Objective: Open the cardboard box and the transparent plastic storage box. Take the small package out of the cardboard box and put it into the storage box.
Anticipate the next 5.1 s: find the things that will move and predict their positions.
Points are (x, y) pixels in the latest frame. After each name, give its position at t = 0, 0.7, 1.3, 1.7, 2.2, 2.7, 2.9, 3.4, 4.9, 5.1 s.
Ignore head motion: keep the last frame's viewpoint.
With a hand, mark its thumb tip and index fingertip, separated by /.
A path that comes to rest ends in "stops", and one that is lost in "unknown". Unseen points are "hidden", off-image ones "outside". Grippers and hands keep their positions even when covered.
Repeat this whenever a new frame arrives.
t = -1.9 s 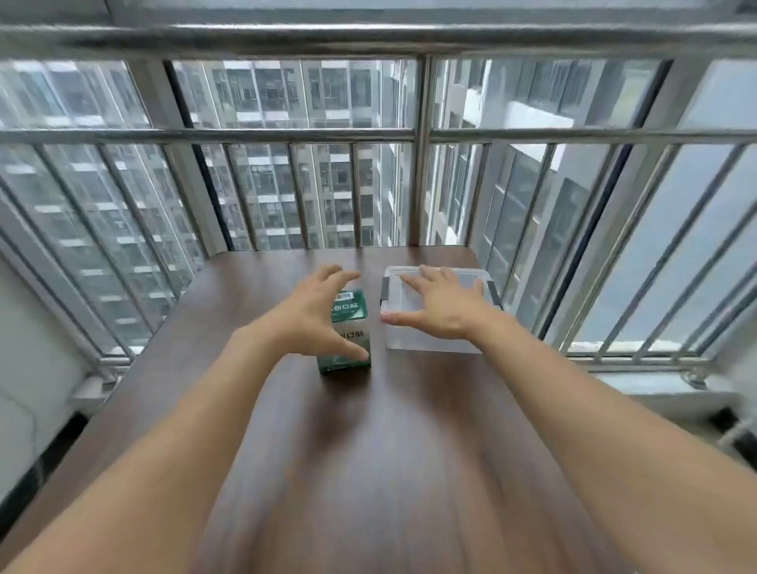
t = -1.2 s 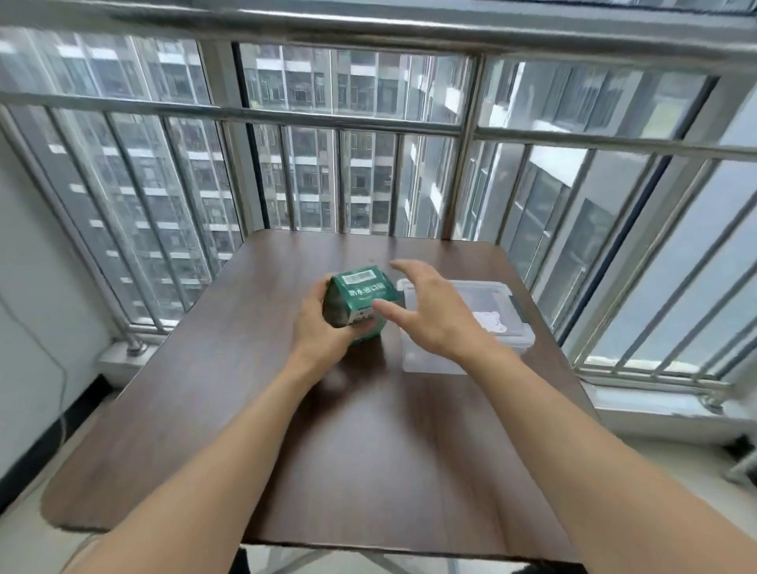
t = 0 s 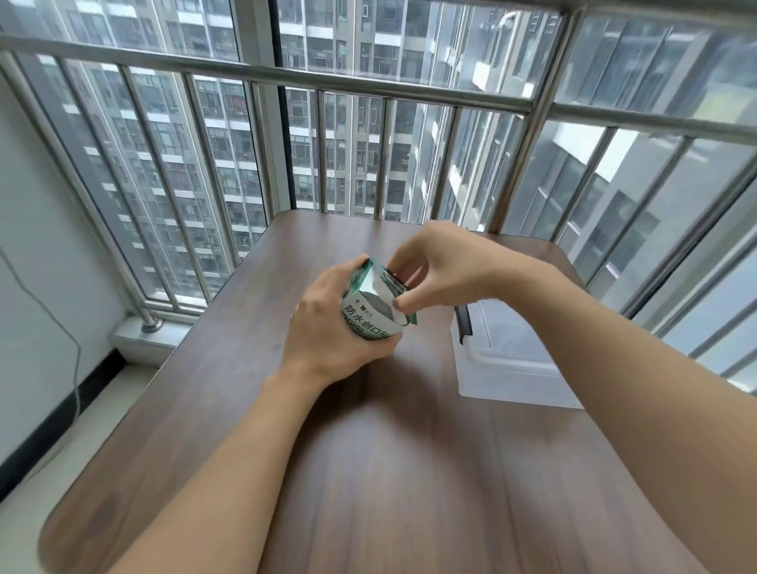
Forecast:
green and white cardboard bandage box: (376, 303) (387, 311) (387, 311) (387, 311) (387, 311) (359, 316) (357, 316) (360, 320) (361, 306) (361, 306)
transparent plastic storage box: (519, 366) (519, 366) (500, 362) stops
transparent plastic lid with sticker: (519, 333) (519, 333) (513, 326) (510, 322) (491, 282) (501, 295) stops
small stack of wrapped bandages: hidden hidden hidden hidden hidden hidden hidden hidden (410, 276) (439, 296)
left hand: (399, 333)/(368, 257) (368, 275)/(312, 239) (422, 302)/(431, 302) (410, 307)/(436, 305) (417, 271)/(414, 251) (347, 296)/(354, 269) (336, 262)/(351, 263) (324, 267)/(352, 272) (337, 248)/(343, 235) (456, 277)/(464, 289)
right hand: (400, 306)/(394, 295) (529, 271)/(553, 266) (577, 305)/(573, 346) (523, 364)/(495, 282) (496, 304)/(506, 273) (333, 317)/(314, 302) (336, 290)/(344, 259) (377, 261)/(380, 268) (442, 270)/(432, 271) (455, 280)/(443, 281)

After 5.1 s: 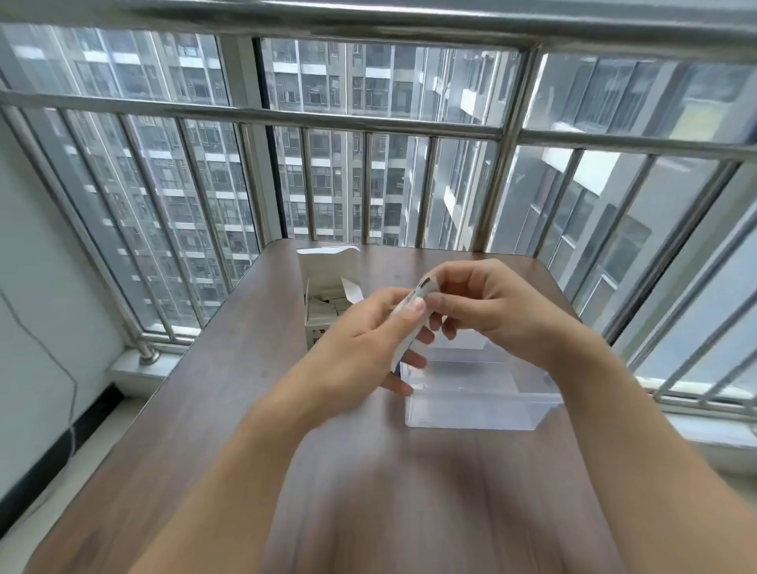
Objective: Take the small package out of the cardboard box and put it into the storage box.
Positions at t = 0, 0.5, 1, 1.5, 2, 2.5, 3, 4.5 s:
small stack of wrapped bandages: (410, 317) (447, 322) (453, 319) (462, 302) (464, 302) (425, 375) (422, 387) (423, 400)
left hand: (422, 298)/(434, 309) (451, 314)/(462, 313) (433, 278)/(492, 309) (466, 331)/(476, 326) (475, 337)/(446, 287) (412, 358)/(412, 354) (390, 350)/(402, 351) (310, 318)/(316, 296)
right hand: (426, 300)/(415, 303) (458, 318)/(460, 287) (437, 335)/(441, 328) (449, 284)/(437, 284) (463, 292)/(459, 300) (417, 374)/(417, 374) (424, 375)/(428, 353) (356, 284)/(342, 298)

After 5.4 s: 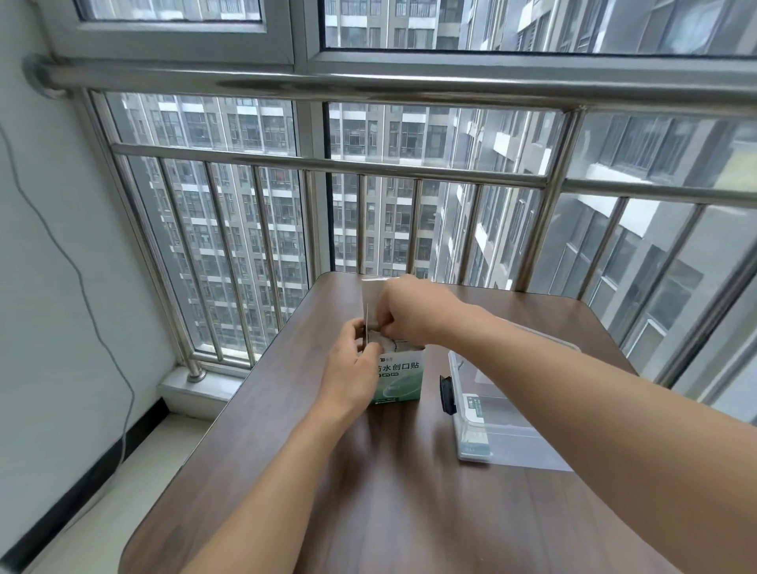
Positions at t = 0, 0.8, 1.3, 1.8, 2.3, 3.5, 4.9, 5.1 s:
small stack of wrapped bandages: hidden (387, 311) (424, 335) (493, 375) (510, 329) (471, 399) (471, 417) (471, 417)
left hand: (376, 347)/(381, 324) (371, 338)/(375, 322) (410, 304)/(415, 314) (521, 394)/(515, 365) (527, 357)/(499, 338) (456, 379)/(452, 371) (370, 337)/(364, 324) (371, 336)/(367, 327)
right hand: (393, 328)/(387, 336) (399, 280)/(398, 284) (436, 308)/(435, 314) (477, 338)/(460, 332) (507, 322)/(506, 334) (474, 400)/(471, 395) (403, 314)/(403, 310) (409, 318)/(403, 317)

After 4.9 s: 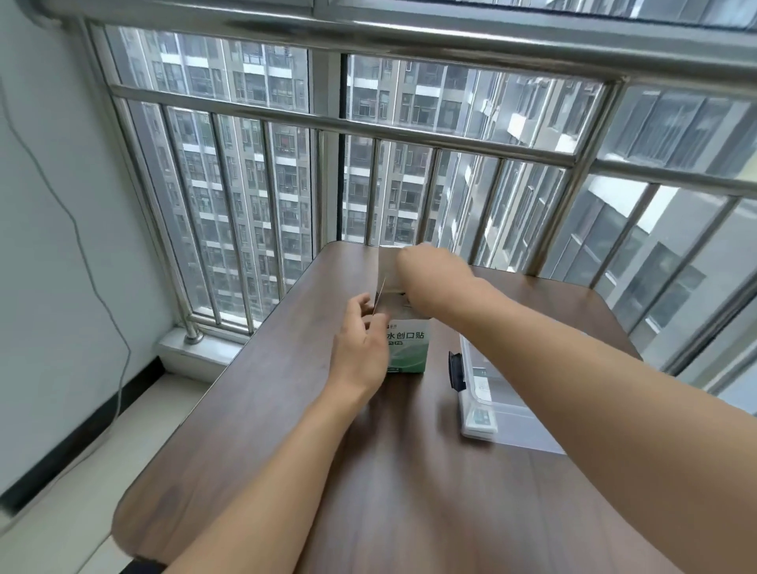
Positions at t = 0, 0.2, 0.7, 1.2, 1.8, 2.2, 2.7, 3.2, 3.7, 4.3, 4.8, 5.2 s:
stack of white wrapped bandages: hidden hidden (399, 282) (441, 262) (512, 322) (513, 296) (520, 270) (514, 290) (510, 288) (516, 311) (520, 314) (539, 389)
left hand: (380, 309)/(373, 295) (381, 308)/(377, 299) (386, 306)/(381, 294) (448, 255)/(419, 215) (519, 314)/(514, 310) (517, 282)/(528, 283) (533, 297)/(512, 263) (517, 295)/(521, 280) (486, 311)/(503, 267) (515, 335)/(517, 294) (542, 316)/(511, 265) (507, 314)/(508, 294)
right hand: (417, 288)/(418, 283) (422, 293)/(417, 291) (413, 247)/(415, 258) (470, 229)/(464, 241) (515, 317)/(519, 312) (511, 281)/(502, 286) (501, 266)/(507, 237) (494, 272)/(489, 263) (490, 272)/(489, 269) (508, 301)/(498, 310) (513, 316)/(502, 315) (527, 392)/(521, 386)

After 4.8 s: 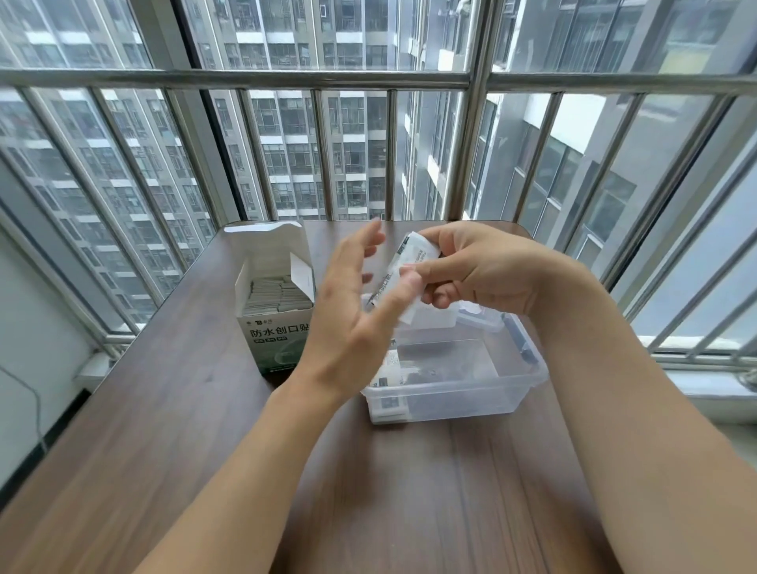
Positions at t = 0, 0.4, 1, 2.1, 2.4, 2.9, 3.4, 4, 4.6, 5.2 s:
green and white cardboard bandage box: (274, 320) (274, 320) (274, 320) (274, 320) (274, 320) (274, 320) (266, 302) (263, 301) (265, 303) (263, 293)
stack of white wrapped bandages: (401, 276) (444, 354) (419, 368) stops
left hand: (418, 275)/(387, 217) (392, 277)/(396, 251) (383, 278)/(392, 256) (388, 281)/(392, 259) (381, 271)/(387, 249) (287, 355)/(256, 257) (281, 340)/(259, 283) (282, 342)/(259, 286) (284, 339)/(265, 279) (212, 250)/(198, 221)
right hand: (402, 277)/(394, 277) (436, 358)/(434, 351) (409, 375)/(414, 354) (421, 368)/(413, 340) (420, 354)/(416, 325) (296, 306)/(273, 286) (280, 264)/(285, 258) (286, 267)/(281, 273) (283, 259)/(273, 266) (300, 187)/(299, 182)

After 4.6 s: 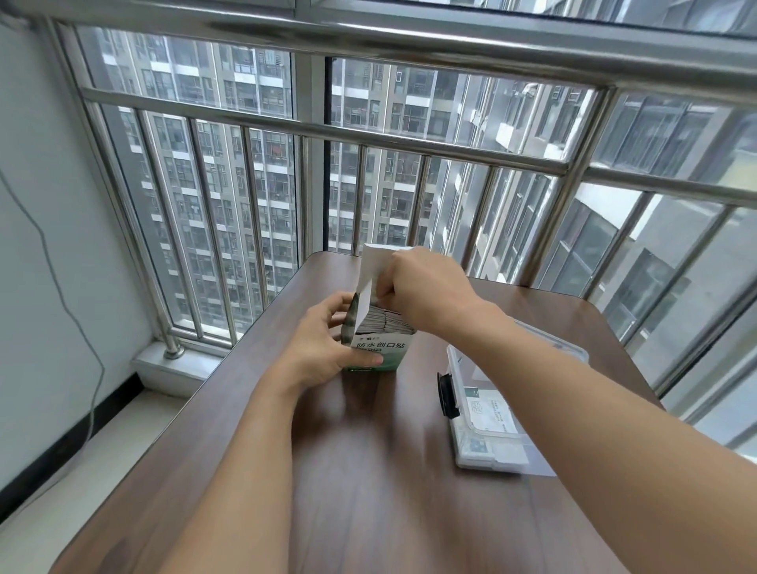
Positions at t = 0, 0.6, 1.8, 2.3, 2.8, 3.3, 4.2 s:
thick stack of white wrapped bandages: hidden (409, 268) (485, 301) (493, 326) (485, 307) (505, 327) (528, 353)
left hand: (381, 368)/(369, 310) (354, 280)/(332, 252) (459, 280)/(480, 286) (493, 274)/(524, 309) (500, 347)/(503, 321) (534, 332)/(540, 330) (528, 377)/(568, 377)
right hand: (392, 296)/(382, 301) (443, 244)/(440, 239) (505, 268)/(504, 270) (482, 289)/(477, 291) (462, 299)/(454, 267) (490, 292)/(472, 286) (528, 356)/(508, 337)

